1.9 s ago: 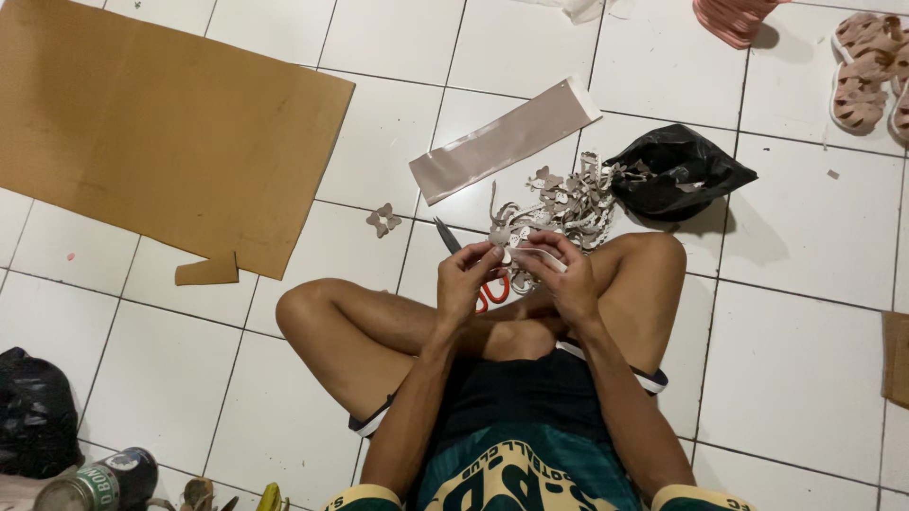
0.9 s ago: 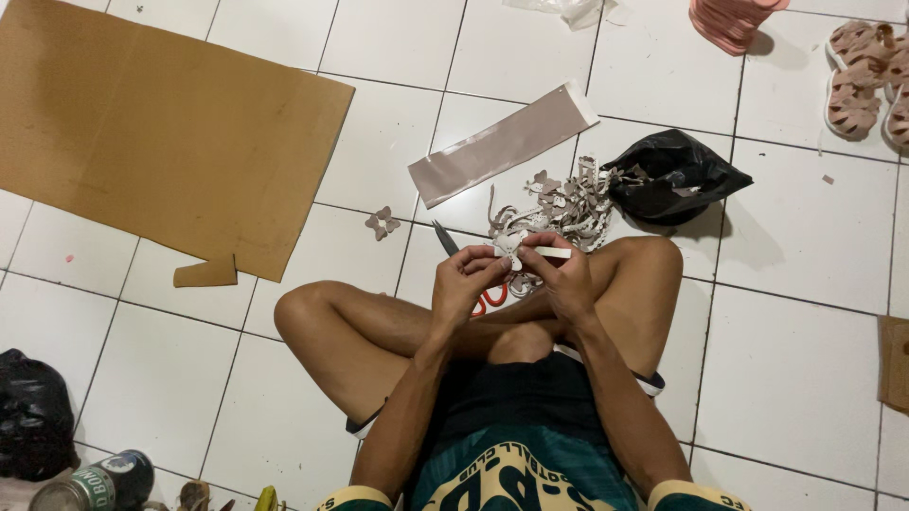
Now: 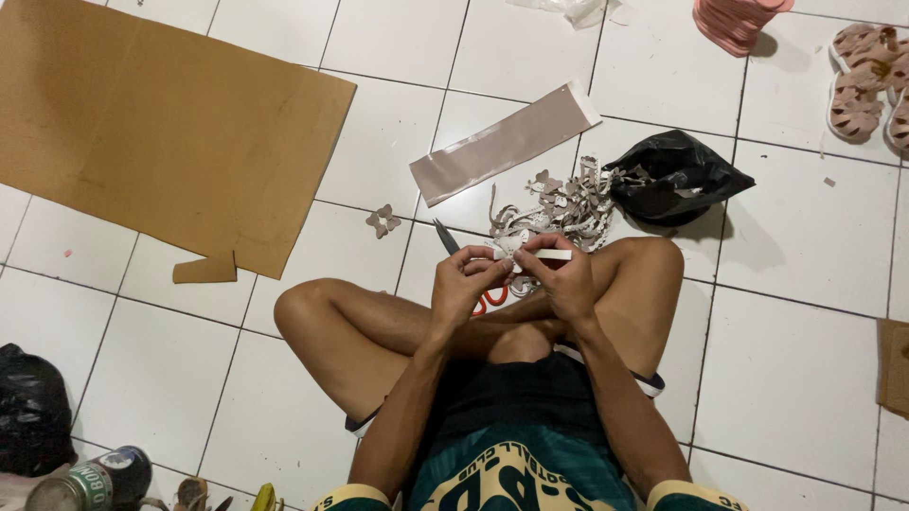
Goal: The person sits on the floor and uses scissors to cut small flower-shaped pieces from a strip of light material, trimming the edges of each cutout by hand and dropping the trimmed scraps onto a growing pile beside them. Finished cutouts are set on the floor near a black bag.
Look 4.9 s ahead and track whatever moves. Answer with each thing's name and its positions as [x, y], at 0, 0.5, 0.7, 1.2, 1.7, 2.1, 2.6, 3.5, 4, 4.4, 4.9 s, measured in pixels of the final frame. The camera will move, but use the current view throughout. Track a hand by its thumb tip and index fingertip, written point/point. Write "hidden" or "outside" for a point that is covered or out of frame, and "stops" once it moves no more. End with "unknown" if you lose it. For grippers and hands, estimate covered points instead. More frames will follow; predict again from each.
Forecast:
red-handled scissors: [472, 271] [472, 271] [472, 271] [472, 271] [472, 271] [472, 271] [472, 271] [451, 265] [456, 260] [487, 263] [504, 263]
narrow taupe and white strip: [544, 254] [542, 254] [539, 258] [536, 258] [539, 257] [531, 250] [535, 261] [456, 274] [437, 263] [443, 256] [441, 241]
left hand: [504, 262]/[499, 256] [496, 264]/[501, 257] [498, 263]/[504, 260] [497, 261]/[503, 259] [498, 265]/[500, 258] [483, 254]/[495, 254] [461, 258]/[450, 246] [440, 259]/[429, 255] [434, 266]/[433, 257] [446, 270]/[437, 249] [437, 252]/[431, 227]
right hand: [521, 255]/[527, 248] [518, 256]/[526, 252] [516, 260]/[522, 254] [515, 260]/[521, 251] [518, 255]/[522, 249] [514, 254]/[521, 241] [522, 257]/[524, 250] [451, 288]/[453, 266] [459, 282]/[458, 250] [460, 279]/[469, 268] [496, 261]/[484, 249]

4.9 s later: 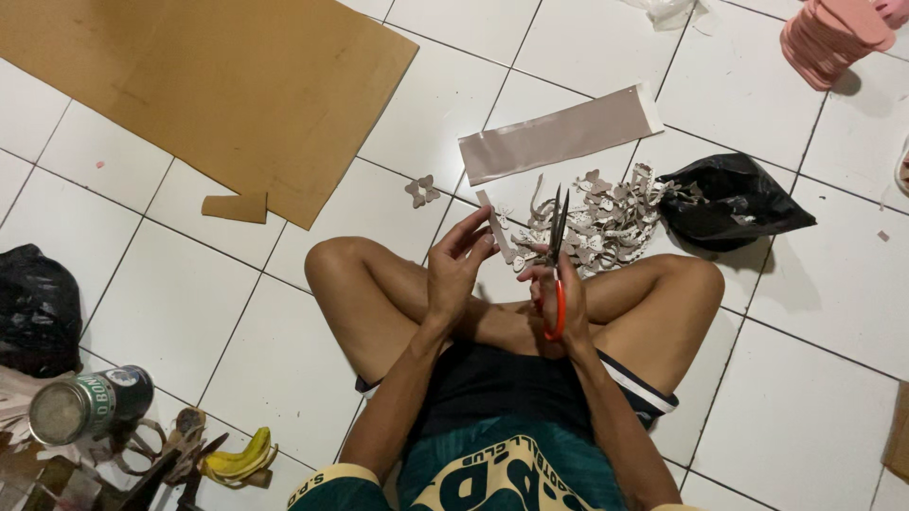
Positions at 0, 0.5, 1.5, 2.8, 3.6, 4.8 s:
red-handled scissors: [554, 264] [569, 267] [579, 273] [535, 290] [516, 294] [509, 300]
narrow taupe and white strip: [496, 227] [524, 224] [524, 239] [504, 239] [488, 218] [481, 220]
left hand: [490, 238]/[488, 210] [532, 274]/[511, 211] [522, 258]/[515, 220] [497, 238]/[494, 215] [495, 243]/[485, 206] [481, 233]/[469, 190]
right hand: [552, 261]/[536, 245] [626, 269]/[547, 235] [545, 278]/[554, 261] [514, 300]/[532, 273] [500, 302]/[499, 292] [498, 309]/[487, 299]

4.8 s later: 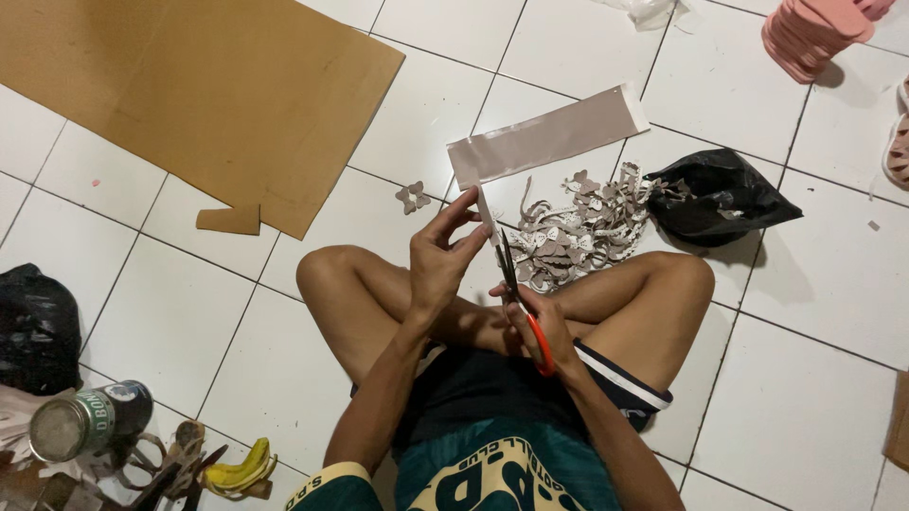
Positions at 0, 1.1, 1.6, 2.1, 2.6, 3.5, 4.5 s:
red-handled scissors: [517, 297] [526, 282] [526, 283] [520, 292] [524, 282] stops
left hand: [488, 231]/[474, 190] [510, 247]/[496, 198] [510, 246]/[499, 200] [489, 223]/[480, 188] [499, 234]/[491, 199] [497, 226]/[488, 194] [503, 233]/[495, 199]
right hand: [508, 305]/[496, 296] [517, 292]/[506, 289] [513, 293]/[514, 308] [512, 298]/[500, 288] [515, 292]/[504, 288] [508, 296]/[510, 299] [511, 289]/[504, 284]

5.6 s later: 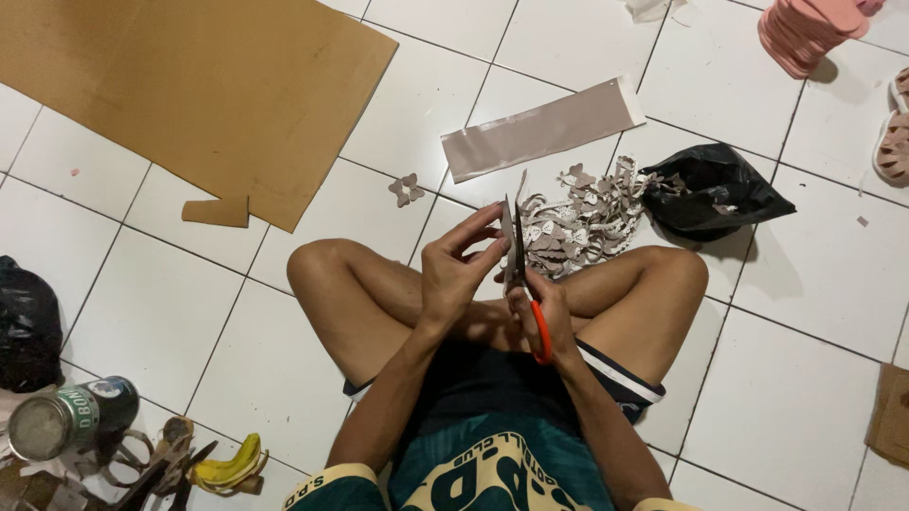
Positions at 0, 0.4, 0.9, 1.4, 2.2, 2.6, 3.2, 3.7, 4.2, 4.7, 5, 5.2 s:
red-handled scissors: [523, 280] [523, 280] [525, 279] [522, 278] [465, 284] [471, 268] stops
narrow taupe and white strip: [508, 237] [509, 237] [511, 238] [509, 240] [465, 250] [489, 231] [586, 248] [581, 257] [570, 245] [577, 246] stops
flower-shaped cutout: hidden hidden hidden hidden hidden [547, 248] [557, 250] [541, 241] [531, 237] [539, 233] stops
left hand: [505, 244]/[496, 205] [507, 244]/[498, 205] [510, 246]/[503, 206] [506, 247]/[498, 206] [460, 243]/[448, 215] [505, 234]/[492, 211] [519, 232]/[515, 227] [527, 246]/[526, 238] [525, 249]/[520, 232] [533, 249]/[530, 238] stops
right hand: [512, 291]/[501, 280] [512, 288]/[500, 285] [513, 288]/[508, 297] [510, 285]/[509, 303] [470, 267]/[473, 246] [556, 236]/[558, 226] [572, 237]/[571, 232] [559, 245]/[557, 236] [548, 240]/[548, 229] [551, 245]/[556, 235] stops

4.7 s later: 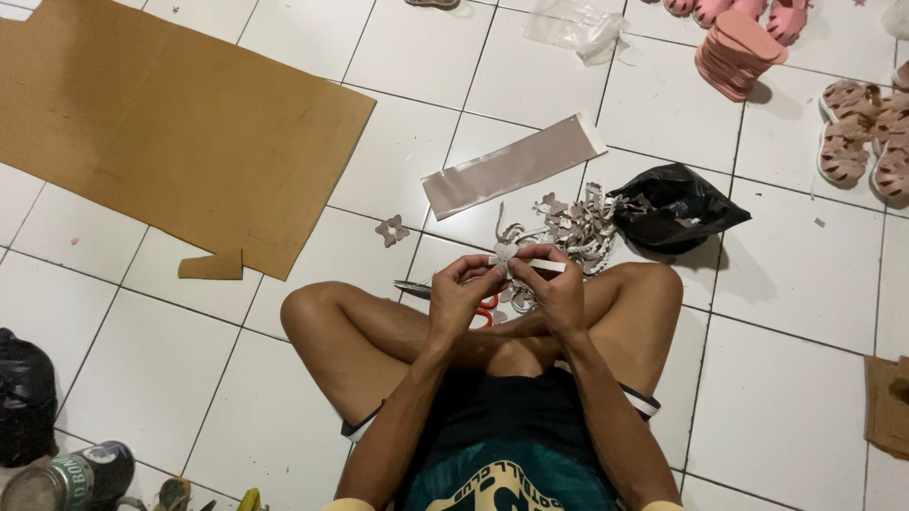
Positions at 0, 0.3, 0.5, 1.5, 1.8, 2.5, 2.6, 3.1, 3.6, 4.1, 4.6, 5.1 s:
narrow taupe and white strip: [540, 264] [541, 266] [540, 265] [540, 273] [537, 273] [539, 270] [539, 270] [536, 261] [519, 273] [519, 274] [538, 265] [512, 285]
flower-shaped cutout: [504, 255] [505, 257] [506, 257] [503, 265] [501, 261] [503, 265] [504, 266] [508, 266] [495, 258] [497, 260] [507, 257] [489, 274]
left hand: [499, 270]/[496, 261] [500, 271]/[496, 263] [500, 270]/[494, 264] [495, 276]/[498, 269] [492, 271]/[495, 268] [501, 278]/[500, 266] [499, 276]/[499, 266] [492, 274]/[495, 266] [493, 267]/[477, 247] [496, 271]/[473, 234] [490, 262]/[472, 232] [485, 280]/[486, 277]
right hand: [516, 265]/[521, 256] [515, 265]/[520, 258] [515, 264]/[519, 257] [513, 272]/[520, 267] [510, 271]/[516, 267] [512, 273]/[520, 266] [513, 272]/[519, 264] [520, 265]/[528, 254] [504, 273]/[515, 265] [507, 274]/[516, 266] [525, 262]/[527, 257] [532, 282]/[518, 277]

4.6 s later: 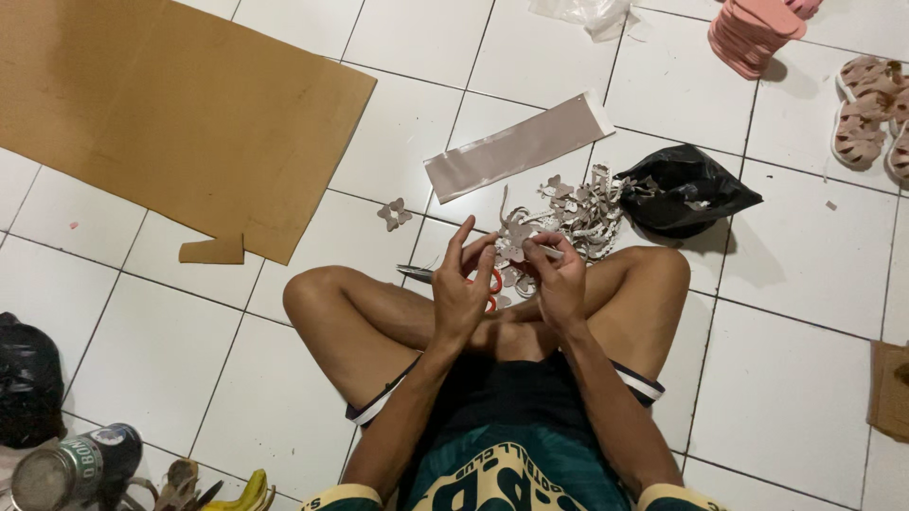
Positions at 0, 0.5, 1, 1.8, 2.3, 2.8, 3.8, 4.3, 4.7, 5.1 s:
narrow taupe and white strip: [544, 250] [517, 269] [586, 265] [588, 260] [573, 246] [569, 247] [573, 248] [570, 253] [564, 250] [564, 249]
flower-shaped cutout: [513, 241] [493, 259] hidden hidden hidden hidden hidden hidden hidden hidden
left hand: [495, 247]/[476, 215] [490, 264]/[490, 262] [530, 241]/[524, 239] [524, 239]/[522, 235] [536, 254]/[530, 236] [535, 252]/[532, 246] [531, 256]/[536, 250] stops
right hand: [531, 246]/[532, 241] [537, 267]/[523, 262] [576, 273]/[579, 260] [580, 265]/[586, 255] [561, 248]/[564, 238] [556, 252]/[560, 243] [555, 253]/[564, 247] [550, 257]/[561, 250] stops

